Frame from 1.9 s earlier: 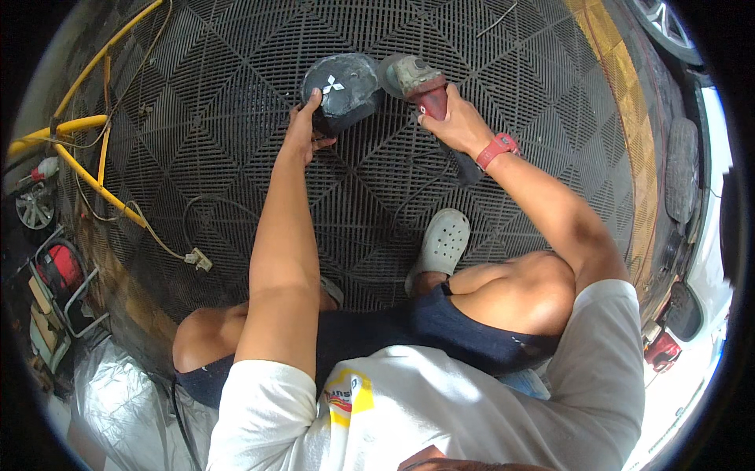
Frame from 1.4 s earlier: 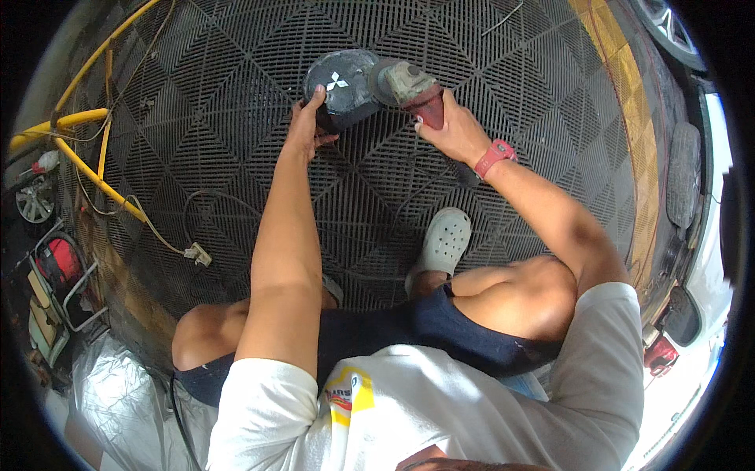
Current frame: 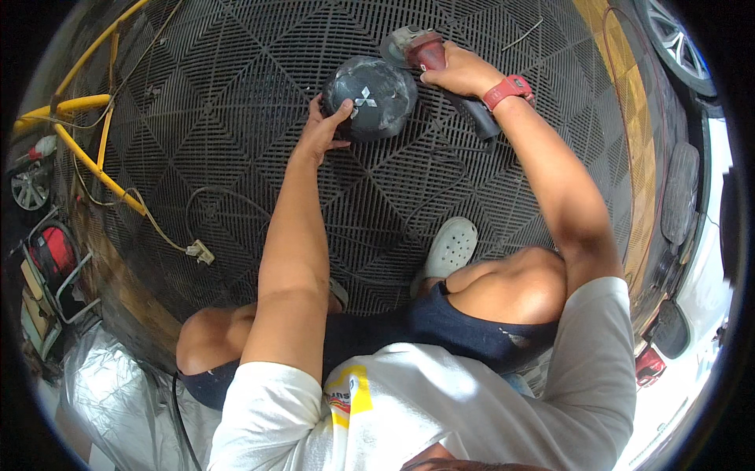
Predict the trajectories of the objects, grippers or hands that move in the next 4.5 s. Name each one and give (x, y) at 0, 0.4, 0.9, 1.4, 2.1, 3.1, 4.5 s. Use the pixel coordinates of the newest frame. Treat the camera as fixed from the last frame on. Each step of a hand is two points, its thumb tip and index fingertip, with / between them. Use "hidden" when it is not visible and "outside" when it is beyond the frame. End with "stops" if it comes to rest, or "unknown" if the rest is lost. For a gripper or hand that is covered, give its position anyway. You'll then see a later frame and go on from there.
red and black angle grinder: (436, 64) (433, 67) (442, 73) (405, 79) (437, 79) (457, 106) (436, 80)
right hand: (417, 77)/(437, 54) (418, 83)/(437, 59) (425, 89)/(446, 64) (402, 97)/(423, 68) (427, 95)/(449, 67) (447, 122)/(463, 98) (431, 93)/(448, 66)

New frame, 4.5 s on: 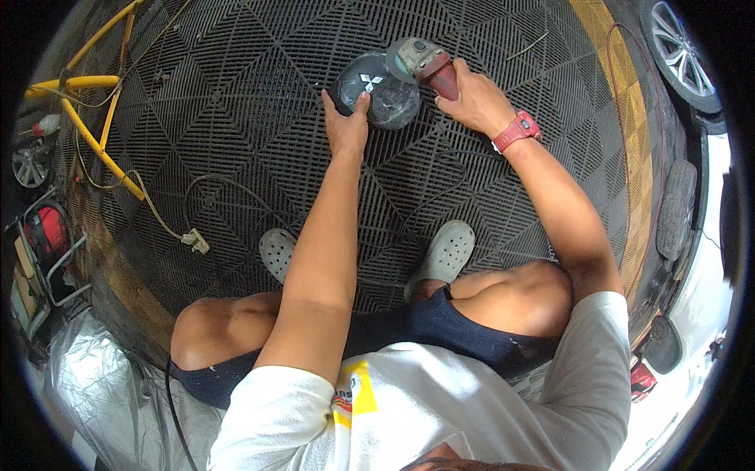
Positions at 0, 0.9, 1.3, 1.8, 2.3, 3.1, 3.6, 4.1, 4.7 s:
red and black angle grinder: (446, 84) (442, 83) (455, 89) (447, 85) (453, 103) (444, 127) (438, 125) (438, 123) (443, 128)
left hand: (367, 95)/(321, 94) (366, 94)/(320, 94) (367, 93)/(321, 93) (366, 94)/(320, 90) (370, 92)/(324, 88) (347, 92)/(323, 87) stops
right hand: (441, 96)/(458, 72) (438, 95)/(458, 74) (446, 104)/(466, 82) (442, 101)/(461, 77) (449, 115)/(465, 91) (439, 142)/(453, 114) (434, 141)/(448, 111) (434, 139)/(448, 110) (440, 145)/(453, 117)

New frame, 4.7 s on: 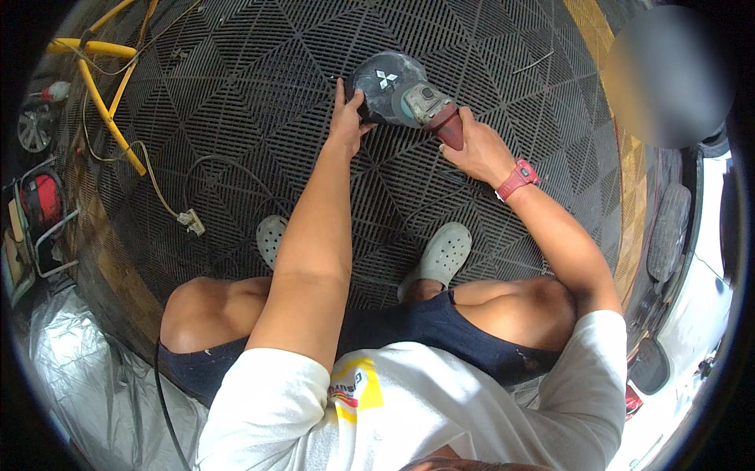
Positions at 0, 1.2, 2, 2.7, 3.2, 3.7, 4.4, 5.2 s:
red and black angle grinder: (451, 130) (446, 125) (436, 135) (453, 121) (451, 130) (463, 122) (457, 140) (469, 127)
right hand: (446, 145)/(460, 120) (444, 140)/(461, 118) (438, 151)/(448, 123) (450, 132)/(464, 108) (450, 140)/(461, 114) (458, 135)/(472, 111) (456, 151)/(465, 122) (456, 135)/(473, 116)

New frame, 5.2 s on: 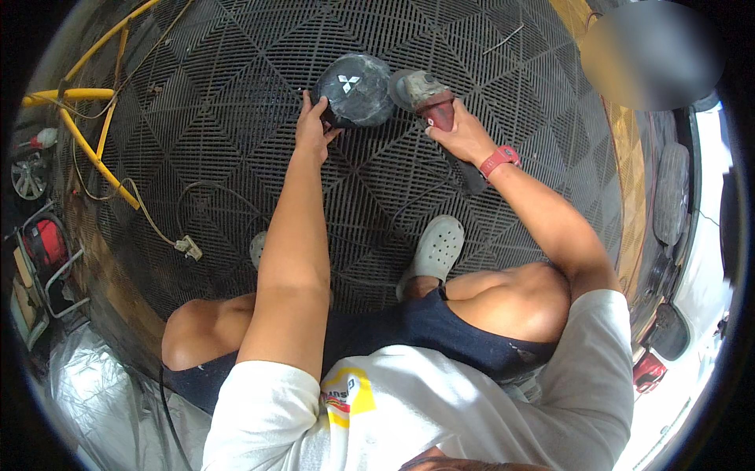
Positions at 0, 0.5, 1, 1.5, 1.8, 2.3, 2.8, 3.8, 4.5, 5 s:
red and black angle grinder: (441, 117) (443, 124) (433, 120) (432, 109) (439, 102) (431, 104) (436, 101) (428, 107) (432, 108) (433, 103)
right hand: (429, 127)/(445, 105) (430, 134)/(446, 110) (419, 133)/(434, 110) (421, 119)/(442, 103) (423, 112)/(443, 96) (420, 114)/(436, 97) (424, 110)/(444, 95) (423, 119)/(439, 97) stops

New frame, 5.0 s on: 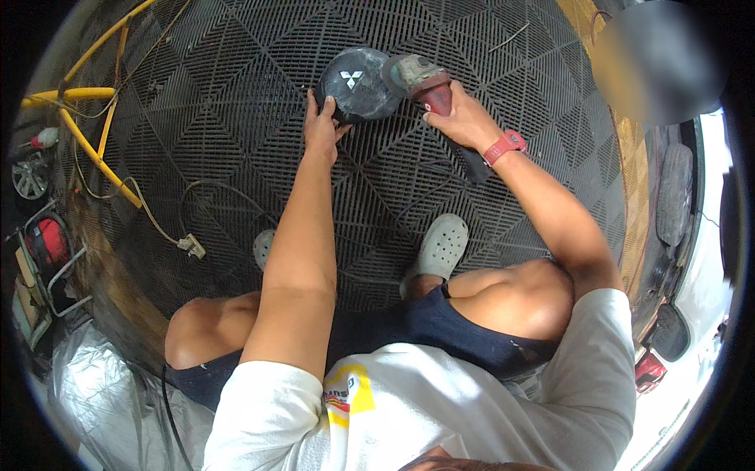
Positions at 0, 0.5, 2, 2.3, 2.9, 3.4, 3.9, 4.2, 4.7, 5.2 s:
round black Mitsubishi cover: (361, 85) (360, 84) (360, 85) (361, 93) (359, 104) (352, 105) (348, 112) stops
red and black angle grinder: (439, 101) (452, 119) (441, 108) (442, 97) (435, 96) (437, 92) (422, 110) (426, 105) (419, 83) (398, 76)
left hand: (332, 95)/(310, 91) (331, 96)/(310, 92) (349, 95)/(310, 92) (353, 99)/(312, 84) (347, 107)/(309, 92) (342, 100)/(315, 92) (333, 104)/(313, 96) (333, 105)/(313, 95) (335, 107)/(316, 92) (345, 122)/(318, 93)
right hand: (429, 116)/(448, 93) (443, 132)/(460, 108) (426, 119)/(431, 101) (432, 112)/(451, 92) (427, 110)/(446, 88) (428, 106)/(443, 82) (412, 126)/(422, 102) (412, 119)/(417, 104) (407, 99)/(412, 90) (387, 94)/(392, 76)

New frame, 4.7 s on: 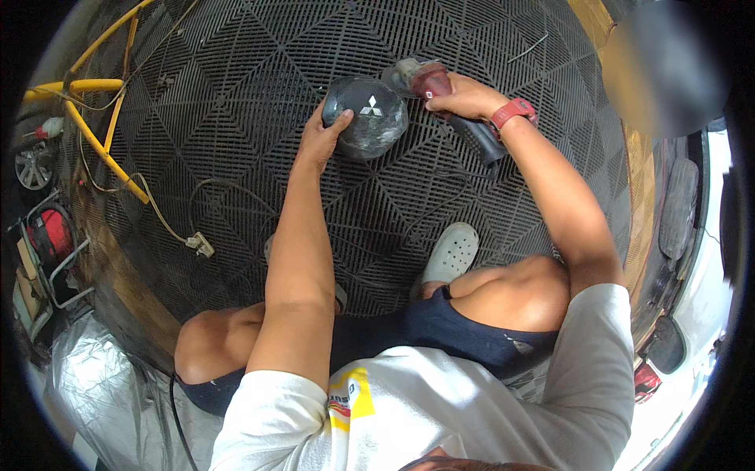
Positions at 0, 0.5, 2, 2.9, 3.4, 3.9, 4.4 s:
red and black angle grinder: (440, 92) (420, 84) (435, 104) (431, 101) (426, 85) (389, 87) (425, 83)
left hand: (355, 112)/(335, 94) (364, 127)/(337, 95) (363, 144)/(331, 118) (364, 144)/(331, 115) (368, 142)/(331, 115) (367, 142)/(336, 114) (373, 142)/(340, 113)
right hand: (428, 108)/(432, 98) (409, 101)/(412, 82) (425, 122)/(437, 97) (421, 117)/(434, 92) (413, 103)/(427, 89) (388, 107)/(397, 75) (413, 99)/(422, 78)

